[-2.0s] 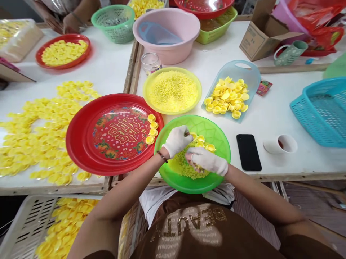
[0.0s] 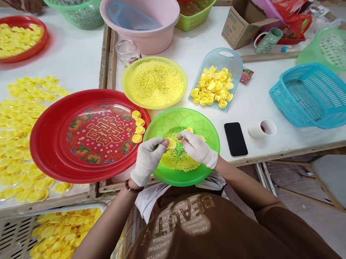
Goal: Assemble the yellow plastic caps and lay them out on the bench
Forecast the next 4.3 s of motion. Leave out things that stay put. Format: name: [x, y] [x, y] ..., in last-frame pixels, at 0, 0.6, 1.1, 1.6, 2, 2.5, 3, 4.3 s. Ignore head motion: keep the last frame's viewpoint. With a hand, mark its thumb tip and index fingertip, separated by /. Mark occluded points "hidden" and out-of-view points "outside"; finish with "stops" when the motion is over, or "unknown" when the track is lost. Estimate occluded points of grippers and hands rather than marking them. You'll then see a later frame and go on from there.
yellow plastic cap: [171, 144] [130, 146] stops
yellow plastic cap: [189, 131] [189, 131] [189, 131] [177, 135] [180, 139] [185, 143] [180, 141] [130, 153]
left hand: [171, 142]/[170, 148] [124, 147]/[123, 153] [184, 123]/[178, 123] [179, 130]/[177, 127] [186, 143]/[186, 143] [184, 143]/[183, 141] [179, 142]/[179, 139] [187, 135]/[188, 137]
right hand: [182, 141]/[178, 141] [181, 155]/[179, 157] [178, 170]/[181, 166] [181, 130]/[184, 137] [189, 115]/[188, 126] [186, 126]/[188, 133] [188, 128]/[185, 136] [189, 140]/[194, 147]

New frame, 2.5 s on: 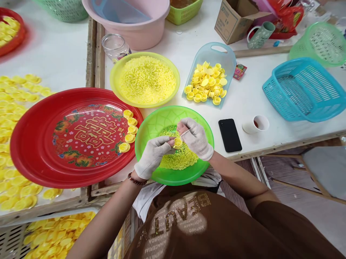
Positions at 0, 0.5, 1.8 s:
yellow plastic cap: [177, 142] [172, 140] [120, 155]
left hand: [177, 142]/[177, 140] [171, 141]/[172, 138] [181, 133]/[182, 136]
right hand: [178, 124]/[180, 132] [181, 127]/[178, 135] [181, 139]/[187, 146]

